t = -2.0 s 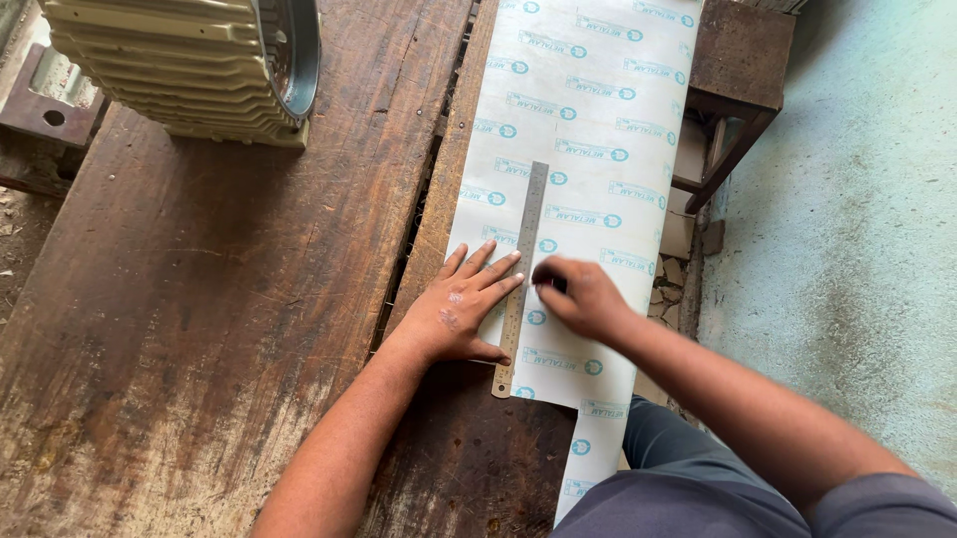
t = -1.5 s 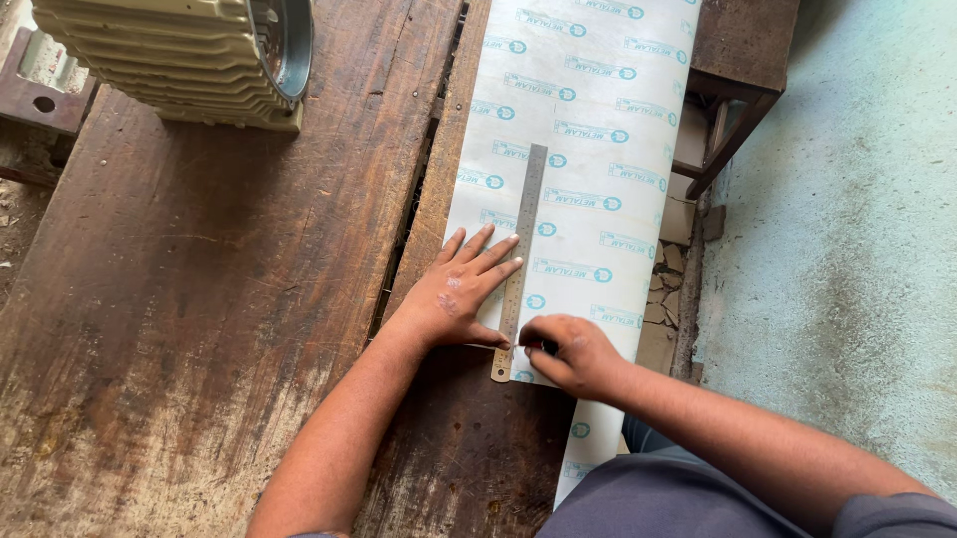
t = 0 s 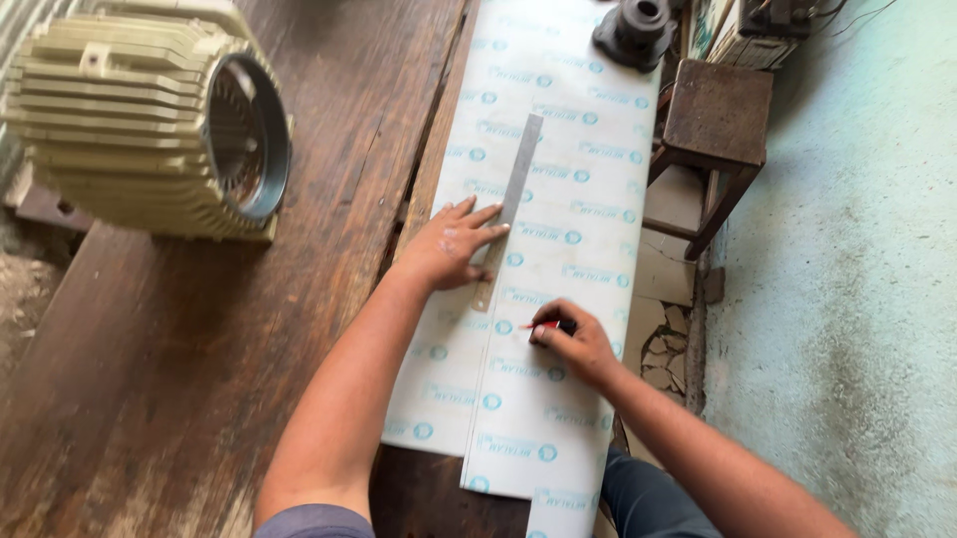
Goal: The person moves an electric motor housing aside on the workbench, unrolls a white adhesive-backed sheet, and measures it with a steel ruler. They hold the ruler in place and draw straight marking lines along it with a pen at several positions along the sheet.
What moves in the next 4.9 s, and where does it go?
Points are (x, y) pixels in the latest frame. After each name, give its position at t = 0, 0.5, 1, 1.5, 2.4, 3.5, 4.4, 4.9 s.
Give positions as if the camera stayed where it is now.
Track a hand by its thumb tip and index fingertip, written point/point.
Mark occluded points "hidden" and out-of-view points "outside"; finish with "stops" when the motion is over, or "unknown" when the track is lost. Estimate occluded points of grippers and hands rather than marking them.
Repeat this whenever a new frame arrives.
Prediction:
steel ruler: (508, 212) (508, 174) (511, 165) (503, 162) (508, 164) (512, 171) stops
red and black pen: (546, 326) (545, 350) (541, 356) (521, 377) (555, 230) (553, 241) (555, 245) (583, 161)
left hand: (488, 282)/(507, 226) (491, 256)/(504, 193) (494, 246)/(509, 180) (486, 240)/(499, 180) (495, 247)/(509, 183) (497, 260)/(509, 201) stops
right hand: (540, 331)/(536, 324) (539, 356)/(534, 351) (538, 362)/(534, 357) (523, 381)/(514, 379) (542, 232)/(538, 229) (551, 246)/(547, 247) (553, 251)/(547, 250) (570, 168)/(571, 164)

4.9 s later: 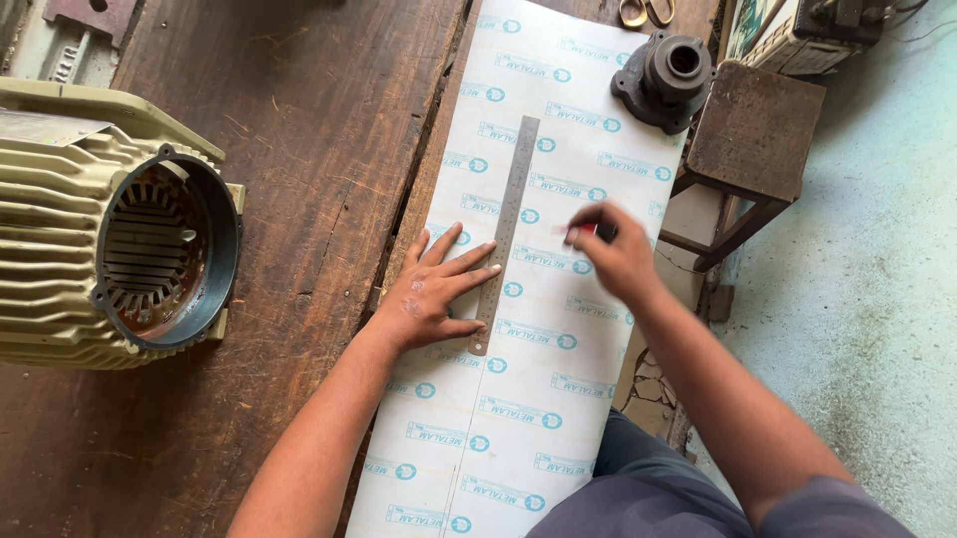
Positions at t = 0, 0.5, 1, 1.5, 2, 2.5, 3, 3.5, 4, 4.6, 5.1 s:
steel ruler: (505, 236) (505, 236) (505, 236) (507, 236) (507, 236) (508, 232) (504, 229) (495, 221) (499, 161) (516, 131) (523, 136)
red and black pen: (588, 229) (569, 134) (564, 120) (558, 120) (545, 154) (517, 343) (546, 310) (559, 257) (554, 240) (572, 189) (586, 172)
left hand: (484, 334)/(499, 269) (482, 338)/(498, 270) (484, 338)/(501, 270) (484, 339)/(503, 270) (481, 342)/(501, 273) (484, 340)/(504, 268) (481, 328)/(497, 263) (474, 279)/(477, 235) (480, 223)/(490, 175) (501, 180)/(529, 80) (506, 189)/(537, 89)
right hand: (571, 237)/(573, 229) (559, 136)/(559, 129) (550, 122)/(551, 116) (550, 123)/(552, 118) (538, 161)/(540, 155) (510, 349)/(505, 338) (536, 313)/(526, 306) (546, 259)/(546, 250) (545, 245)/(540, 235) (567, 193)/(562, 190) (575, 178)/(569, 173)

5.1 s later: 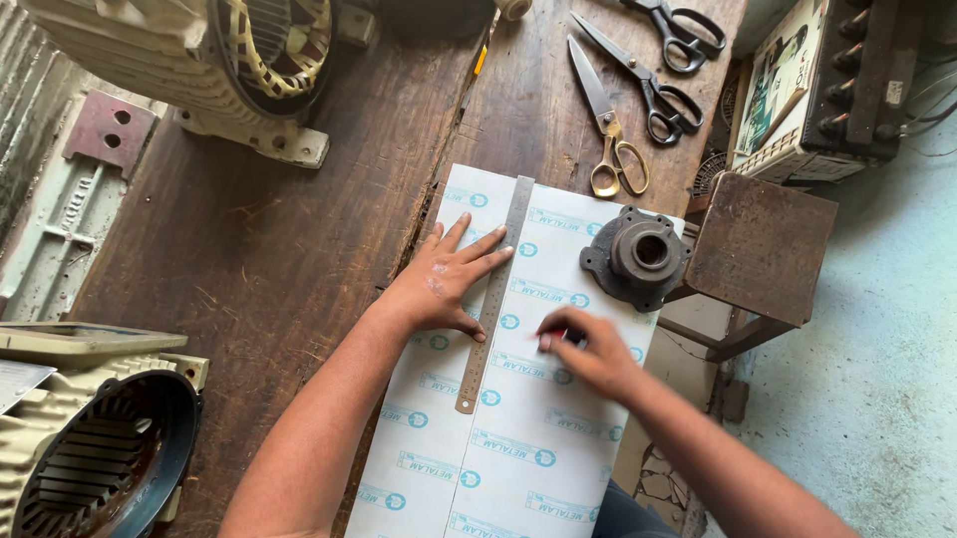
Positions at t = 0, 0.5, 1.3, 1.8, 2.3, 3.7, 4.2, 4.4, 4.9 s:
red and black pen: (558, 335) (562, 184) (554, 179) (550, 180) (548, 181) (556, 179) (546, 197) (539, 236) (568, 331)
right hand: (546, 342)/(542, 333) (553, 190)/(554, 177) (547, 185)/(545, 176) (541, 185)/(543, 179) (543, 186)/(543, 179) (547, 183)/(551, 177) (540, 198)/(544, 191) (530, 239)/(531, 232) (567, 341)/(557, 333)

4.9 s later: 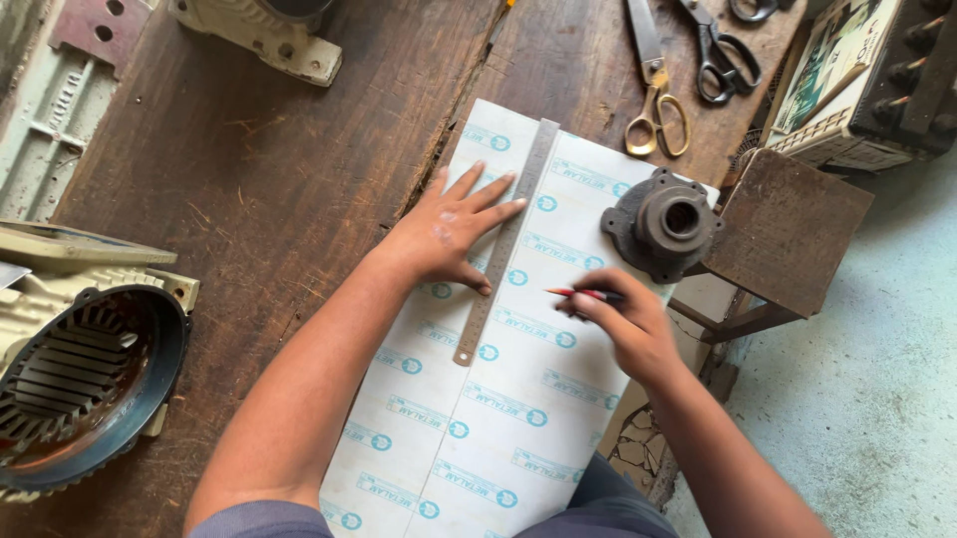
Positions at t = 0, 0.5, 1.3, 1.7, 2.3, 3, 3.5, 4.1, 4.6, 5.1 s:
steel ruler: (507, 242) (471, 229) (478, 345) (484, 510) outside outside outside outside (311, 530) (323, 517)
red and black pen: (580, 293) (682, 416) (598, 406) (515, 512) outside outside outside outside outside (329, 529)
left hand: (479, 298)/(520, 201) (440, 321)/(412, 301) (471, 442)/(454, 411) outside outside outside outside outside outside outside
right hand: (578, 303)/(568, 294) (678, 426)/(665, 405) (586, 412)/(564, 403) outside/(490, 513) outside outside outside outside outside outside

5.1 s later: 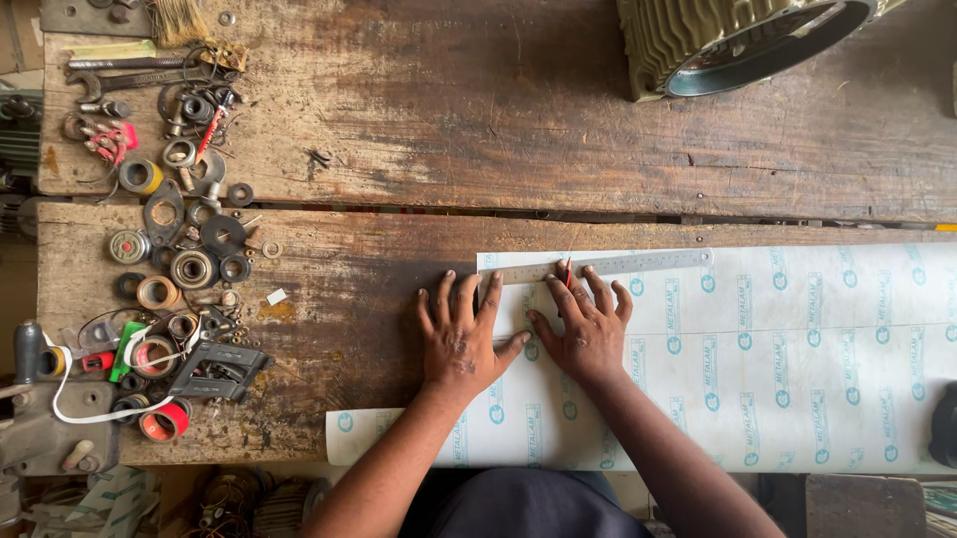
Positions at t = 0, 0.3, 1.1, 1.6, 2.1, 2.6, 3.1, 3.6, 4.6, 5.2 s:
red and black pen: (568, 275) (570, 271) (569, 274) (569, 275) (566, 271) (565, 267) (567, 275) (545, 251) (536, 255) (567, 261)
right hand: (535, 315)/(553, 277) (533, 314)/(553, 275) (534, 319)/(552, 276) (535, 319)/(552, 277) (534, 313)/(554, 275) (532, 311)/(551, 272) (541, 308)/(555, 273) (525, 250)/(533, 247) (521, 254)/(522, 246) (555, 262)/(559, 255)

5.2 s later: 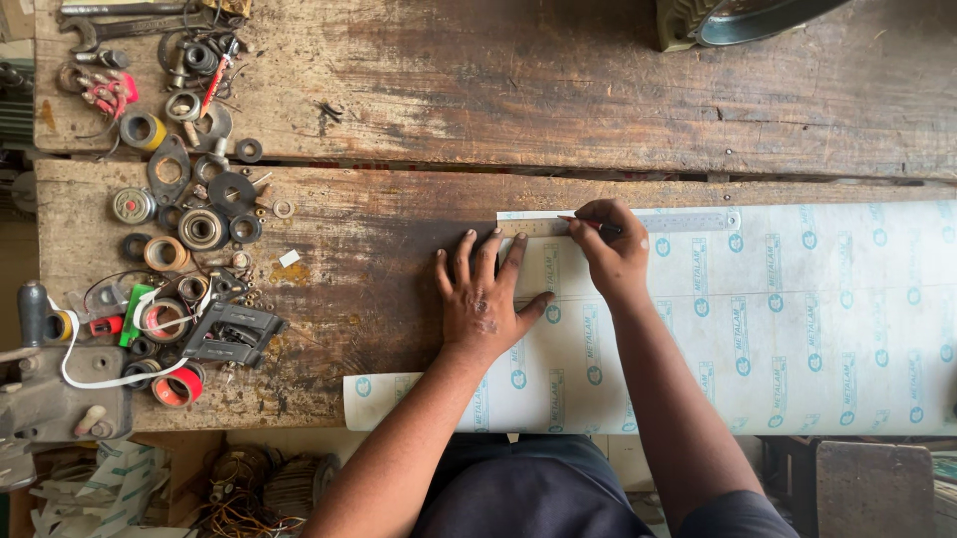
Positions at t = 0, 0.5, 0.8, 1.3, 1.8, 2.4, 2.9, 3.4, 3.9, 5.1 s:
red and black pen: (588, 223) (567, 226) (563, 226) (562, 225) (553, 225) (545, 222) (547, 220) (570, 207) (560, 212) (549, 211)
left hand: (551, 301)/(520, 239) (548, 302)/(517, 240) (548, 301)/(517, 240) (548, 303)/(517, 239) (549, 301)/(517, 237) (548, 300)/(515, 239) (547, 297)/(515, 238) (548, 294)/(514, 237) (513, 270)/(511, 230) (520, 273)/(507, 230)
right hand: (575, 224)/(579, 217) (555, 230)/(557, 220) (549, 231)/(551, 220) (548, 230)/(550, 220) (545, 230)/(544, 221) (540, 229)/(539, 216) (540, 224)/(538, 212) (552, 198)/(560, 191) (544, 210)/(543, 199) (537, 212)/(536, 198)

